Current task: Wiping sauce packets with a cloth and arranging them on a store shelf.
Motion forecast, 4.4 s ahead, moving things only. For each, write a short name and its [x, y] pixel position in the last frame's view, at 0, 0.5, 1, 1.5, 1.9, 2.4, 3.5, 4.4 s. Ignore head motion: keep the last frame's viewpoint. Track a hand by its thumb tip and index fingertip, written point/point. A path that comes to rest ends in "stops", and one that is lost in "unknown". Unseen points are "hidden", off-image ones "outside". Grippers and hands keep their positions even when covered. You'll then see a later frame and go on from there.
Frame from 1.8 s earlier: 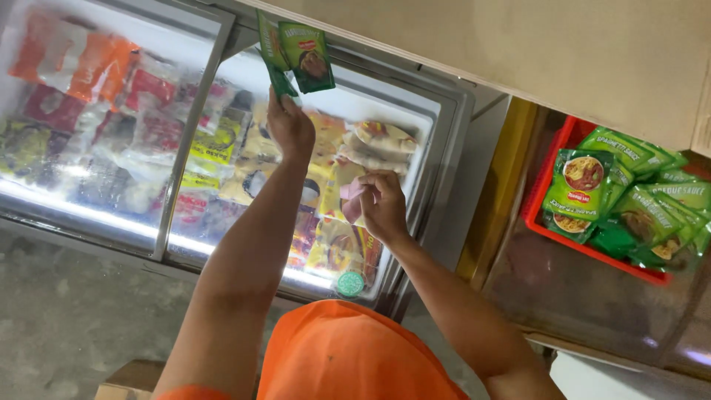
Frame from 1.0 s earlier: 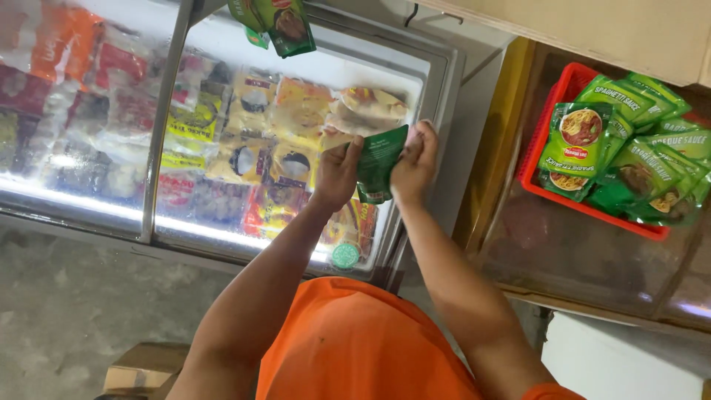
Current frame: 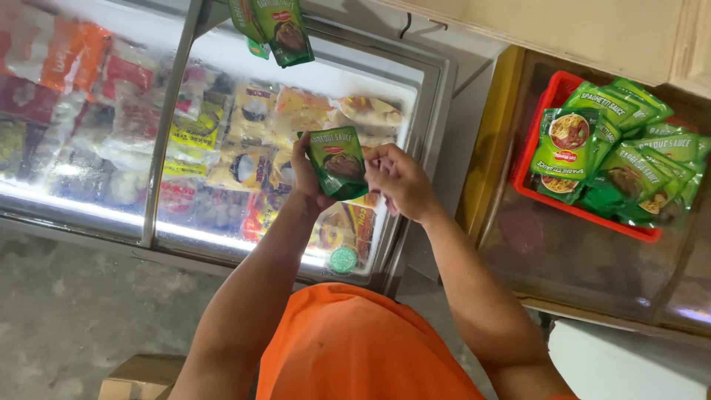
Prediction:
pink cloth: [383, 178] hidden hidden hidden [383, 185] [394, 176] hidden [428, 10]
green barbeque sauce pouch: [338, 162] [353, 161] [356, 151] [363, 135] [353, 152] [365, 141] [355, 116] outside
left hand: [308, 129]/[352, 134] [351, 148]/[352, 134] [339, 153]/[343, 137] [347, 164]/[349, 131] [324, 160]/[318, 124] [344, 168]/[354, 160] [284, 106]/[330, 104] [400, 75]/[377, 19]
right hand: [377, 164]/[369, 160] [371, 167]/[373, 161] [369, 173]/[377, 163] [377, 166]/[379, 154] [382, 146]/[385, 162] [411, 128]/[390, 136] [390, 86]/[379, 79] outside

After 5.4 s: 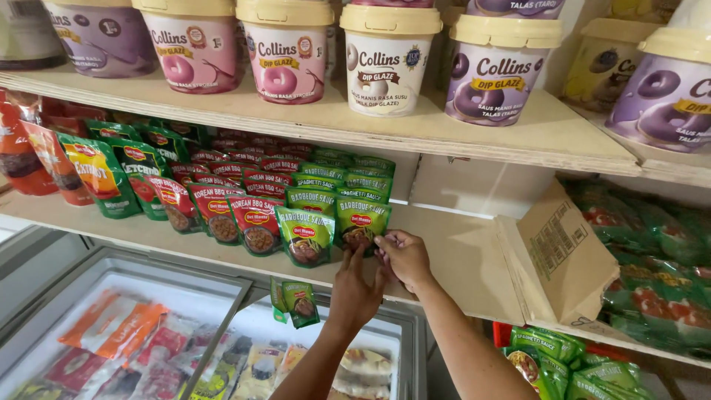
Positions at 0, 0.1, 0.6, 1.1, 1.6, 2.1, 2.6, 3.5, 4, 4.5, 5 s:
pink cloth: [381, 258] [383, 261] [396, 271] [360, 345] [348, 361] [345, 360] [346, 352] [398, 388] [393, 394] [387, 360] [372, 386]
green barbeque sauce pouch: [301, 303] [301, 303] [301, 303] [301, 303] [301, 303] [305, 211] [298, 207] [356, 323] stops
green barbeque sauce pouch: [278, 294] [278, 294] [278, 294] [278, 294] [278, 294] [287, 247] [294, 249] [340, 328] stops
left hand: [381, 270]/[363, 241] [382, 271]/[364, 241] [380, 286]/[376, 266] [351, 356]/[349, 359] [320, 301]/[288, 293] [309, 275]/[275, 266] [304, 272]/[292, 269] [350, 360]/[348, 380] [343, 356]/[349, 333] [344, 357]/[346, 338] [335, 335]/[335, 333]
right hand: [379, 238]/[379, 242] [378, 239]/[379, 241] [395, 263]/[397, 251] [359, 340]/[362, 324] [347, 350]/[347, 345] [345, 342]/[344, 340] [348, 335]/[349, 334] [397, 329]/[390, 357] [394, 341]/[380, 358] [368, 346]/[397, 323] [373, 365]/[372, 375]

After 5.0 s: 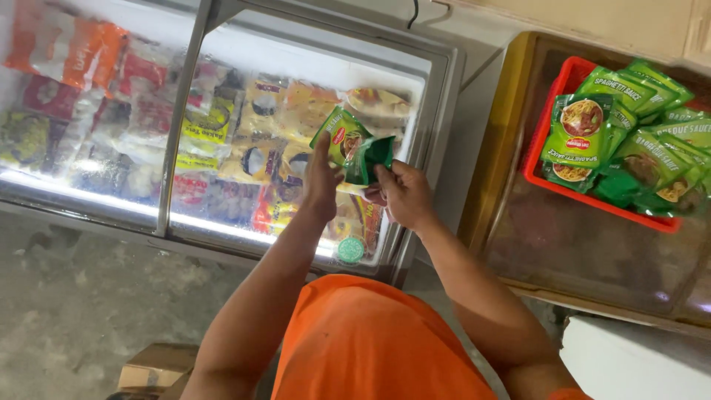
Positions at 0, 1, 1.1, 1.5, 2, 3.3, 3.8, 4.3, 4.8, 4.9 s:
pink cloth: [375, 194] [365, 211] [376, 222] [390, 150] [376, 124] [379, 189] [374, 185] [383, 174] [422, 182] [424, 169]
green barbeque sauce pouch: [370, 159] [342, 148] [338, 144] [355, 146] [363, 171] [350, 139] [347, 138] [370, 204] [377, 164] [381, 154]
left hand: [332, 140]/[331, 134] [326, 133]/[355, 126] [323, 137]/[352, 124] [344, 137]/[368, 131] [351, 146]/[378, 145] [336, 131]/[354, 130] [336, 132]/[350, 128] [366, 171]/[391, 180] [353, 162]/[382, 160] [362, 160]/[379, 156]
right hand: [378, 174]/[376, 183] [362, 182]/[355, 195] [361, 192]/[356, 201] [406, 144]/[408, 123] [398, 133]/[409, 104] [389, 155]/[396, 144] [392, 154]/[386, 132] [382, 133]/[389, 109] [395, 135]/[392, 138] [404, 123]/[401, 127]

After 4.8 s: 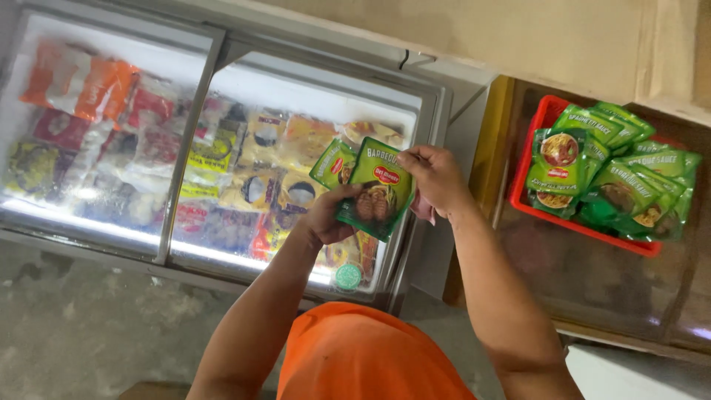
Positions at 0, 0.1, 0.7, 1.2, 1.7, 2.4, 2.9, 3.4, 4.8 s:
pink cloth: [422, 207] [424, 195] [479, 67] outside [440, 45] [434, 57] [434, 69] [390, 177] [336, 173]
green barbeque sauce pouch: [380, 189] [384, 179] [402, 89] [390, 19] [389, 16] [387, 22] [383, 28] [392, 3] hidden
green barbeque sauce pouch: [336, 164] [336, 164] [336, 164] [336, 164] [336, 164] [336, 164] [336, 164] [358, 204] [373, 194]
left hand: [357, 186]/[384, 185] [365, 185]/[382, 181] [374, 135]/[372, 102] [392, 92]/[381, 46] [388, 83]/[376, 51] [386, 87]/[371, 52] [381, 91]/[365, 60] [355, 171]/[343, 152] [341, 173]/[373, 175]
right hand: [397, 162]/[394, 164] [406, 151]/[403, 155] [438, 57]/[429, 58] outside [405, 52]/[420, 63] [403, 59]/[414, 63] [403, 77]/[417, 41] [395, 160]/[396, 161] [345, 204]/[343, 172]

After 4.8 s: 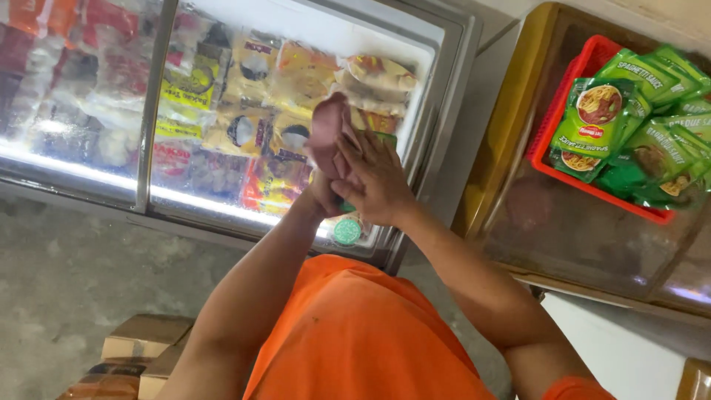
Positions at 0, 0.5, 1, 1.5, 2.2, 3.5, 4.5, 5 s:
pink cloth: [331, 136] [382, 109] [380, 167] [370, 196] [378, 117] [371, 199] [381, 206] [396, 205]
green barbeque sauce pouch: [372, 161] [354, 157] [344, 153] [359, 142] [357, 179] [351, 155] [365, 185] [368, 183]
left hand: [335, 134]/[373, 137] [333, 126]/[378, 141] [326, 124]/[361, 128] [342, 124]/[370, 129] [351, 135]/[378, 148] [350, 148]/[359, 152] [345, 140]/[391, 159] [352, 165]/[384, 146]
right hand: [340, 172]/[340, 135] [375, 142]/[373, 111] [368, 176]/[378, 135] [370, 176]/[372, 161] [365, 159]/[363, 128] [364, 184]/[369, 179] [373, 166]/[363, 147] [393, 145]/[388, 122]

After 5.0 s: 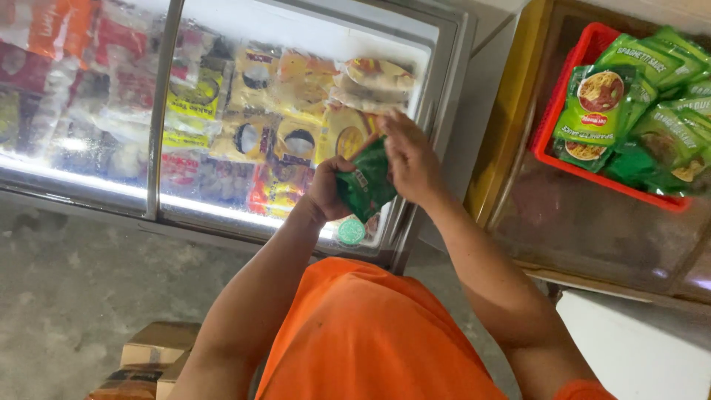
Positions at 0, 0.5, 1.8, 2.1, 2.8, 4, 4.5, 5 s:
pink cloth: [396, 201] [409, 200] [493, 149] [520, 109] [504, 97] [497, 88] [492, 88] [486, 95]
green barbeque sauce pouch: [367, 180] [378, 166] [476, 109] [530, 55] outside outside outside outside
left hand: [350, 163]/[381, 143] [342, 154]/[385, 153] [420, 101]/[463, 129] [439, 78]/[461, 89] [492, 108]/[498, 37] [473, 92]/[479, 80] [467, 58]/[474, 38] [465, 50]/[483, 22]
right hand: [389, 141]/[383, 118] [425, 148]/[407, 171] [537, 87]/[521, 90] [623, 12]/[604, 15] outside outside outside outside

